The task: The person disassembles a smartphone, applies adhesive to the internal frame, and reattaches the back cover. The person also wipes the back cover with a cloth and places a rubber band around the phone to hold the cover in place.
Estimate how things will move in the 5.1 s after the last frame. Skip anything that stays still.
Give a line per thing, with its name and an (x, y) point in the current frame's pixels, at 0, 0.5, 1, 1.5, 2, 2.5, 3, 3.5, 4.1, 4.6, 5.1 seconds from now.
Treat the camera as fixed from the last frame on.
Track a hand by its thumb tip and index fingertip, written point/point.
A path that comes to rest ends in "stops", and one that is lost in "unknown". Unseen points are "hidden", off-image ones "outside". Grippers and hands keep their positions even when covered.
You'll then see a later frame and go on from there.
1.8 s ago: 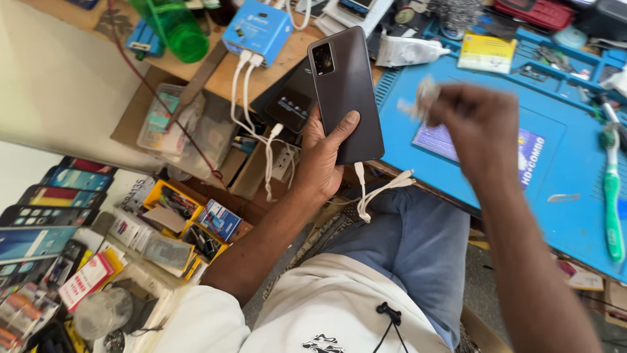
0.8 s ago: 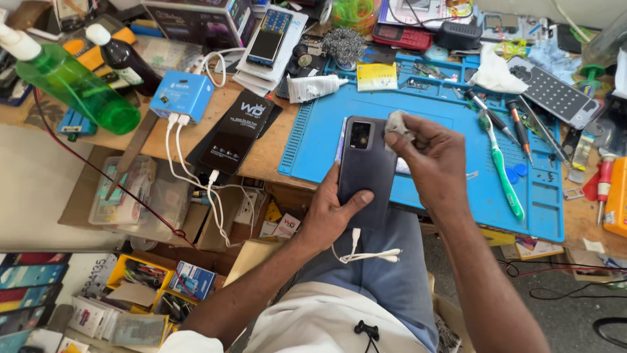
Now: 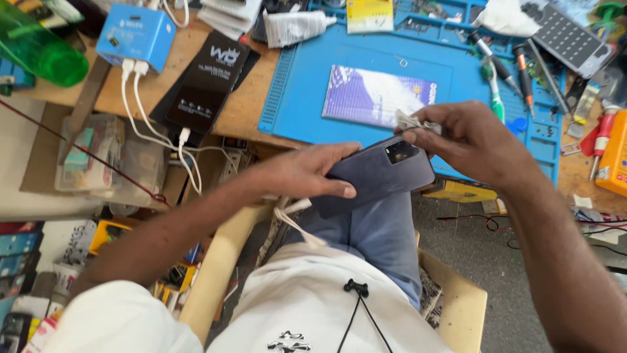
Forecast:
dark purple Vivo smartphone: (374, 176) (334, 155) (323, 174) (322, 172) (341, 188) (342, 201) (339, 197) (336, 191) (344, 166) (355, 181) (348, 142)
small crumpled white cloth: (415, 124) (410, 170) (366, 181) (389, 170) (363, 169) (366, 169) (366, 184) (352, 178) outside stops
short white multi-plug cable: (292, 214) (260, 101) (283, 106) (286, 99) (320, 104) (321, 124) (326, 129) (319, 119) (260, 110) (252, 126) (307, 256)
left hand: (355, 195)/(367, 160) (307, 212)/(272, 173) (321, 180)/(307, 146) (321, 172)/(312, 144) (342, 184)/(336, 154) (323, 166)/(337, 156) (322, 164)/(338, 158) (321, 163)/(333, 158) (286, 141)/(299, 138) (290, 156)/(306, 150) (292, 201)/(285, 157)
right hand: (410, 133)/(407, 133) (402, 173)/(396, 163) (351, 189)/(358, 189) (379, 173)/(380, 164) (363, 153)/(366, 155) (362, 151)/(363, 142) (355, 162)/(359, 151) (353, 162)/(354, 155) (393, 163)/(402, 127) (393, 215)/(394, 181) (362, 149)/(368, 132)

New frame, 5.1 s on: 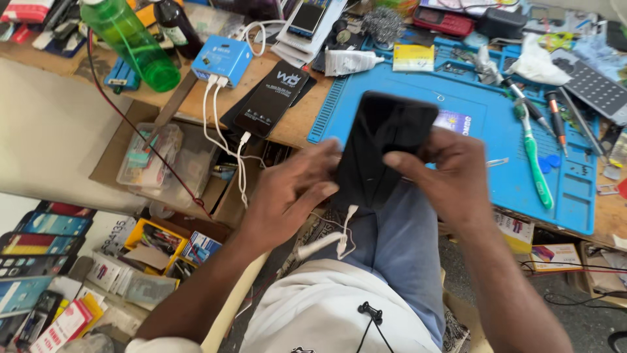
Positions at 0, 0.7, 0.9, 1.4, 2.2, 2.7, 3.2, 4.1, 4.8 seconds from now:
dark purple Vivo smartphone: (382, 149) (347, 81) (357, 68) (353, 62) (349, 41) (365, 27) (339, 31) (420, 49) (454, 58)
short white multi-plug cable: (335, 238) (362, 191) (335, 175) (336, 142) (340, 138) (390, 168) (369, 201) hidden hidden
bunch of green rubber bands: hidden hidden hidden hidden (450, 69) (483, 36) stops
green rubber band: hidden hidden hidden hidden hidden hidden hidden (501, 36) (518, 21)
left hand: (329, 189)/(327, 153) (337, 93)/(347, 73) (344, 75)/(354, 50) (342, 65)/(352, 40) (333, 33)/(353, 19) (352, 18)/(374, 1) (321, 18)/(350, 8) (420, 41)/(438, 37) (460, 49)/(458, 26)
right hand: (392, 158)/(399, 146) outside outside outside (465, 84)/(458, 76) (394, 104)/(380, 120) (480, 95)/(483, 82) (510, 45)/(510, 39) (584, 12)/outside

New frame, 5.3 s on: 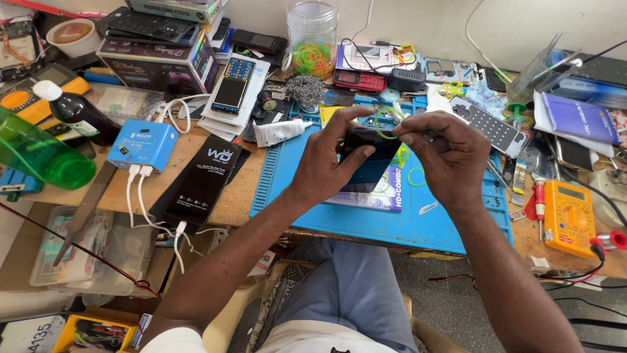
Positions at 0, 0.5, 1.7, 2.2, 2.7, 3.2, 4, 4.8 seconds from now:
dark purple Vivo smartphone: (367, 160) (352, 148) (257, 102) (257, 130) (324, 191) (301, 151) (306, 166) (337, 152)
green rubber band: (388, 124) (373, 126) (314, 187) (311, 201) (328, 188) (302, 156) (304, 169) (334, 154)
green rubber band: (417, 176) (417, 176) (417, 176) (417, 176) (417, 176) (417, 176) (417, 176) (403, 119)
left hand: (375, 149)/(371, 116) (352, 131)/(351, 104) (245, 85)/(235, 69) (233, 122)/(241, 104) (325, 198)/(315, 165) (295, 149)/(285, 120) (262, 153)/(285, 129) (349, 137)/(339, 121)
right hand: (404, 133)/(407, 124) (404, 158)/(410, 146) (389, 299)/(391, 286) (467, 253)/(378, 220) (473, 184)/(350, 177) (377, 187)/(378, 175) (352, 204)/(366, 187) (415, 131)/(419, 130)

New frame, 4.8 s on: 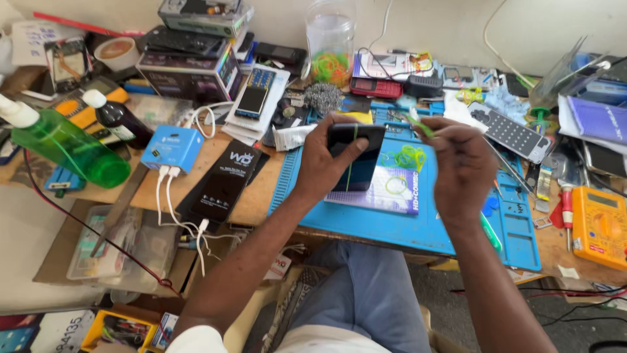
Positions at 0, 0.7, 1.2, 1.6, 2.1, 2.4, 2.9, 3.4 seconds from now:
dark purple Vivo smartphone: (355, 157) (344, 159) (332, 146) (322, 149) (284, 128) (282, 137) (350, 201) (339, 186)
green rubber band: (351, 159) (341, 163) (327, 150) (317, 151) (278, 136) (276, 141) (346, 198) (336, 183)
green rubber band: (419, 126) (361, 149) (340, 147) (328, 145) (347, 214) (338, 218) (373, 202) (349, 184)
left hand: (366, 143)/(357, 127) (352, 135)/(353, 116) (324, 106)/(324, 90) (334, 146)/(320, 125) (288, 131)/(289, 124) (278, 145)/(284, 137) (350, 218)/(336, 182) (349, 202)/(335, 164)
right hand: (432, 138)/(435, 136) (382, 182)/(388, 181) (365, 213)/(367, 198) (350, 201)/(350, 189) (446, 328)/(438, 322) (482, 276)/(397, 229) (505, 208)/(376, 185) (425, 196)/(408, 167)

